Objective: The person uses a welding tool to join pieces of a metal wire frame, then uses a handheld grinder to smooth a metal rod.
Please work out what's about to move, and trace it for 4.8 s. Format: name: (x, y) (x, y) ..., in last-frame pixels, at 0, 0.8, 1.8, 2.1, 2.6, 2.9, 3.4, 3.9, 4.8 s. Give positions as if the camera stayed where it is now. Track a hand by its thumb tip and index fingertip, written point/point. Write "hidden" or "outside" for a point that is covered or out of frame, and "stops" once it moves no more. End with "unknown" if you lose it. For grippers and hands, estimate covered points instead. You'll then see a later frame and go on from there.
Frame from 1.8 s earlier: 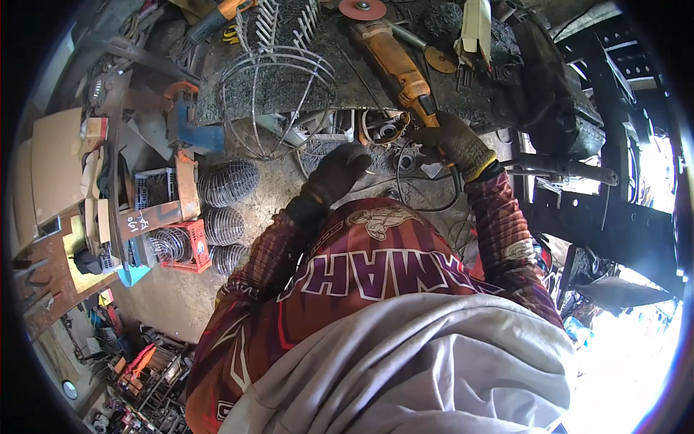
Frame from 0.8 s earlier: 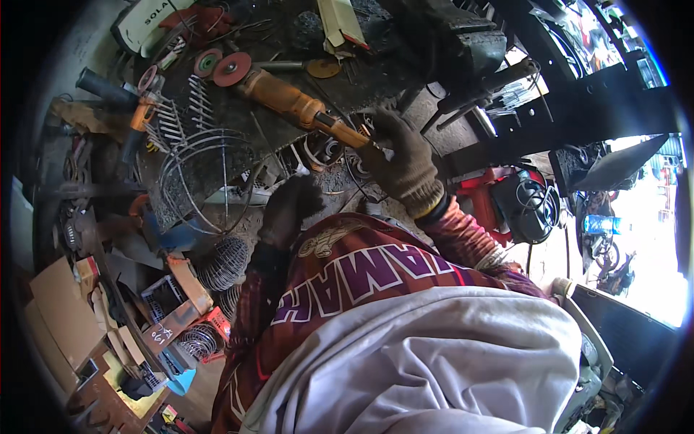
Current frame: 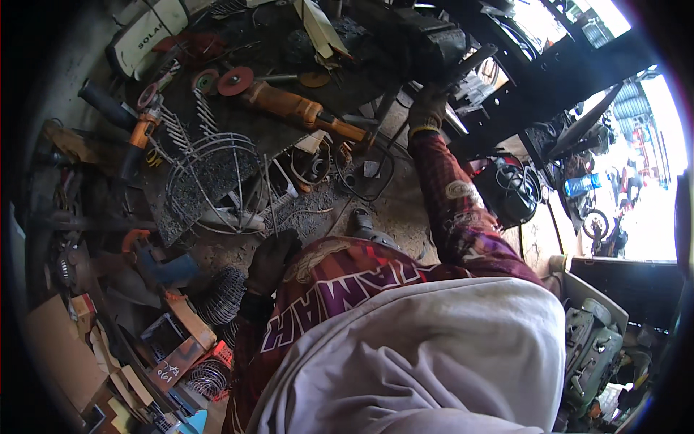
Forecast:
welding electrode holder: (464, 68) (513, 68) (311, 164) (251, 226) (158, 271) (124, 259) (133, 222) (154, 198) (173, 189)
short thin metal rod: (270, 195) (281, 215) (352, 165) (310, 193) (296, 180) (275, 196) (255, 204) (240, 190) (174, 200)
curved metal wire frame: (215, 181) (215, 181) (215, 181) (215, 181) (215, 181) (215, 181) (216, 191) (231, 189) (233, 192)
left hand: (288, 237)/(296, 236) (286, 247)/(290, 252) (330, 244)/(324, 221) (312, 260)/(301, 239) (196, 279)/(197, 261) (161, 263)/(155, 253) (170, 231)/(166, 216) (183, 227)/(179, 210) (186, 224)/(183, 210)
right hand: (431, 79)/(437, 85) (481, 72)/(482, 66) (323, 238)/(319, 203) (304, 261)/(292, 238) (273, 218)/(266, 195) (281, 237)/(282, 202) (269, 231)/(275, 216) (249, 225)/(259, 206) (186, 214)/(181, 202)

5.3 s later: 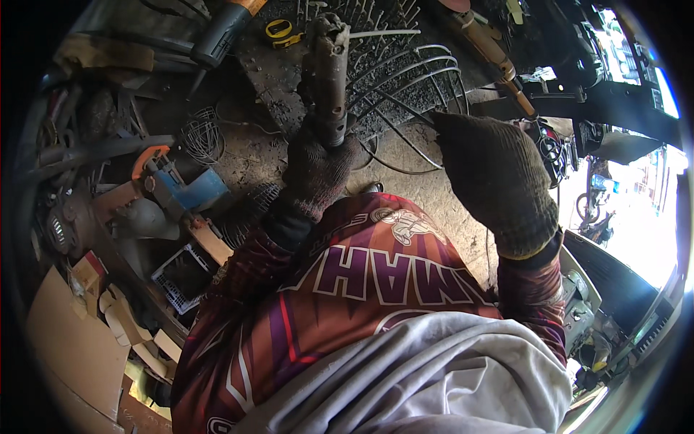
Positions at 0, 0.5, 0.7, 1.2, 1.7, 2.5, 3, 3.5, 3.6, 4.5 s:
welding electrode holder: (329, 82) (323, 87) (322, 84) (311, 84) (309, 86) (317, 81) (308, 83) (312, 83) (313, 84) (307, 85)
short thin metal rod: (406, 109) (402, 113) (397, 115) (403, 119) stops
right hand: (454, 140)/(439, 120) (446, 151)/(434, 128) (438, 158)/(428, 133) (437, 161)/(439, 138) (437, 164)/(441, 145) stops

